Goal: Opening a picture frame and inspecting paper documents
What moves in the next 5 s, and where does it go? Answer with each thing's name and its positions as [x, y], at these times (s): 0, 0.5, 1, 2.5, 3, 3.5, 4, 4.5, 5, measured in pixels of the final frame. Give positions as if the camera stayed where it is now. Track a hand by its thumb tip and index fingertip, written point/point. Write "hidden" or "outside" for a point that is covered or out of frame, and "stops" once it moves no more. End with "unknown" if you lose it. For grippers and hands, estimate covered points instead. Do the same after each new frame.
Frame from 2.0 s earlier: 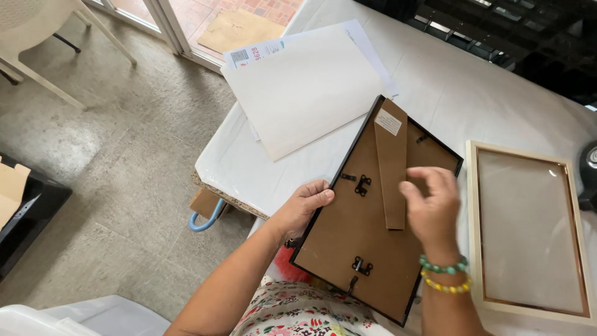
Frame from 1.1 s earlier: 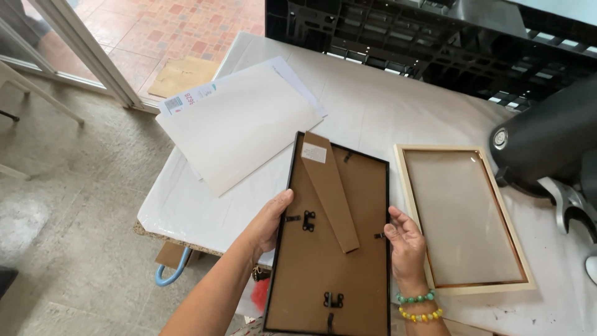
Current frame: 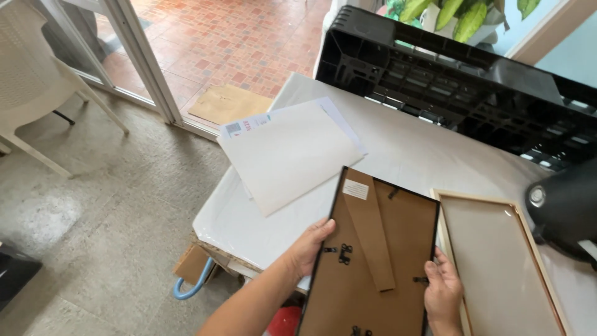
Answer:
black picture frame with brown backing: [373, 263] [371, 260] [380, 272] [374, 272] [381, 272] [384, 272] [384, 271] [382, 271] [382, 267]
right hand: [430, 262]/[436, 247] [427, 261]/[432, 247] [423, 260]/[430, 246] [427, 259]/[434, 249] [430, 264]/[432, 254] [418, 280]/[417, 268] [419, 275]/[419, 282] [417, 277]/[418, 274] [417, 290]/[428, 268]

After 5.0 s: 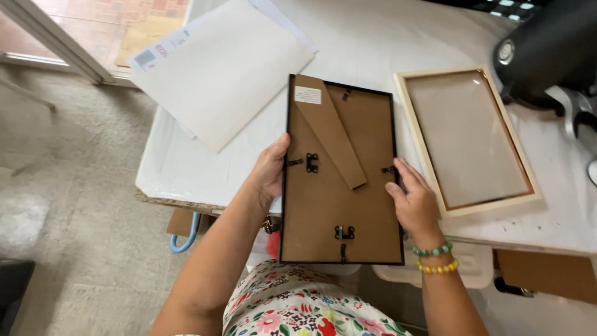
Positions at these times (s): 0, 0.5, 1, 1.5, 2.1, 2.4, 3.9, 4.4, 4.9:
black picture frame with brown backing: [341, 168] [328, 179] [334, 177] [327, 173] [301, 175] [313, 155] stops
white paper folder: [222, 73] [222, 73] [222, 73] [222, 73] [222, 73] [222, 73] [303, 84] [291, 154] [271, 131]
printed business permit sheets: [162, 49] [162, 49] [162, 49] [162, 49] [162, 49] [162, 49] outside [338, 89] [347, 98]
left hand: [289, 135]/[304, 135] [295, 136]/[311, 141] [305, 145]/[312, 137] [304, 144]/[310, 130] [305, 143]/[291, 120] [309, 148]/[304, 119] [162, 52]/[157, 21] [265, 68]/[272, 41] [303, 241]/[319, 168]
right hand: [389, 182]/[397, 158] [393, 189]/[407, 166] [400, 188]/[413, 167] [367, 184]/[383, 153] [341, 180]/[354, 151] [346, 174]/[355, 149] [460, 135]/[410, 124] [352, 187]/[349, 168] [331, 174]/[327, 155]

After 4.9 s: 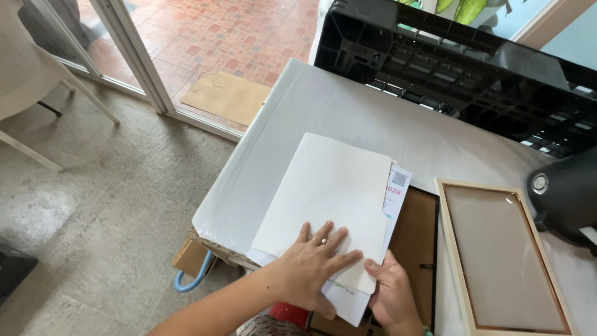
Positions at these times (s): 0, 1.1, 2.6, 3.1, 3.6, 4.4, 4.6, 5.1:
white paper folder: [326, 207] [310, 203] [307, 193] [257, 175] [260, 170] stops
printed business permit sheets: [396, 194] [291, 178] [373, 188] [317, 212] [317, 214] [308, 203] stops
left hand: [335, 320]/[362, 251] [245, 234]/[249, 241] [315, 262]/[334, 242] [212, 203]/[216, 197] [225, 206]/[231, 216] [228, 209]/[233, 220] [227, 210]/[231, 221] [229, 209]/[224, 224]
right hand: [367, 258]/[364, 238] [341, 265]/[363, 222] [360, 234]/[354, 220] [346, 240]/[355, 221] [351, 238]/[358, 215] [344, 226]/[367, 200] [341, 230]/[366, 201] [402, 279]/[412, 258]

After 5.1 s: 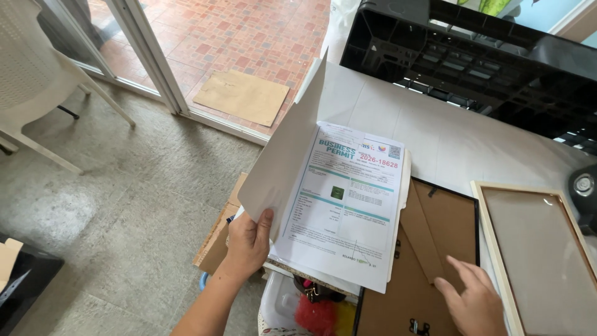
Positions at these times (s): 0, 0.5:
right hand: [439, 279]/[447, 258] [354, 192]/[371, 156]

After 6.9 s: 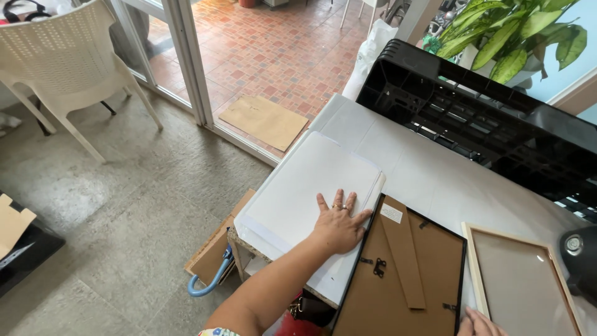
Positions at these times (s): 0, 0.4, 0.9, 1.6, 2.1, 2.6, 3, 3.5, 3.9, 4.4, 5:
left hand: [367, 227]/[371, 208] [368, 229]/[373, 208] [367, 228]/[370, 207] [366, 230]/[370, 211] [365, 236]/[370, 216] [370, 243]/[369, 221] [370, 244]/[368, 222] [367, 265]/[364, 253] [366, 258]/[363, 249] [371, 260]/[371, 250] [370, 262]/[370, 259]
right hand: [476, 313]/[469, 308] [474, 319]/[467, 306] [471, 316]/[465, 305] [472, 319]/[465, 308] [472, 315]/[465, 307] [457, 311]/[467, 302] [395, 310]/[419, 289] [392, 310]/[417, 289] [391, 309]/[416, 287] [393, 313]/[418, 289] [395, 313]/[418, 289]

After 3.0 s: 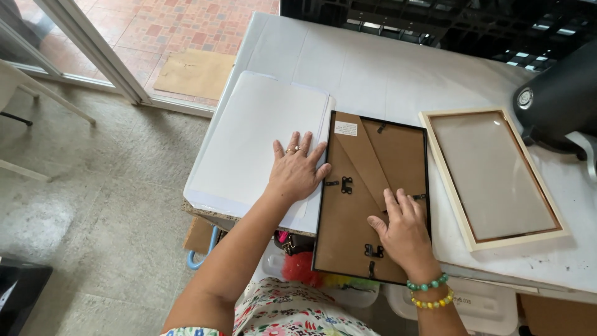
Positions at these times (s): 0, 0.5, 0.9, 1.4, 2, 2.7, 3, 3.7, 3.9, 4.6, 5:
left hand: [330, 165]/[324, 144] [335, 186]/[329, 176] [332, 180]/[329, 172] [337, 180]/[336, 170] [335, 182]/[335, 179] [336, 186]/[338, 168] [335, 186]/[336, 162] [322, 177]/[330, 160] [321, 176]/[329, 159] [330, 171]/[336, 178] [331, 179]/[322, 183]
right hand: [369, 217]/[387, 191] [366, 218]/[386, 190] [366, 217]/[385, 190] [369, 220]/[386, 191] [370, 219]/[387, 191] [368, 187]/[379, 162] [369, 186]/[381, 162] [433, 215]/[429, 206] [427, 241]/[436, 232] [428, 260]/[433, 237] [429, 253]/[438, 233]

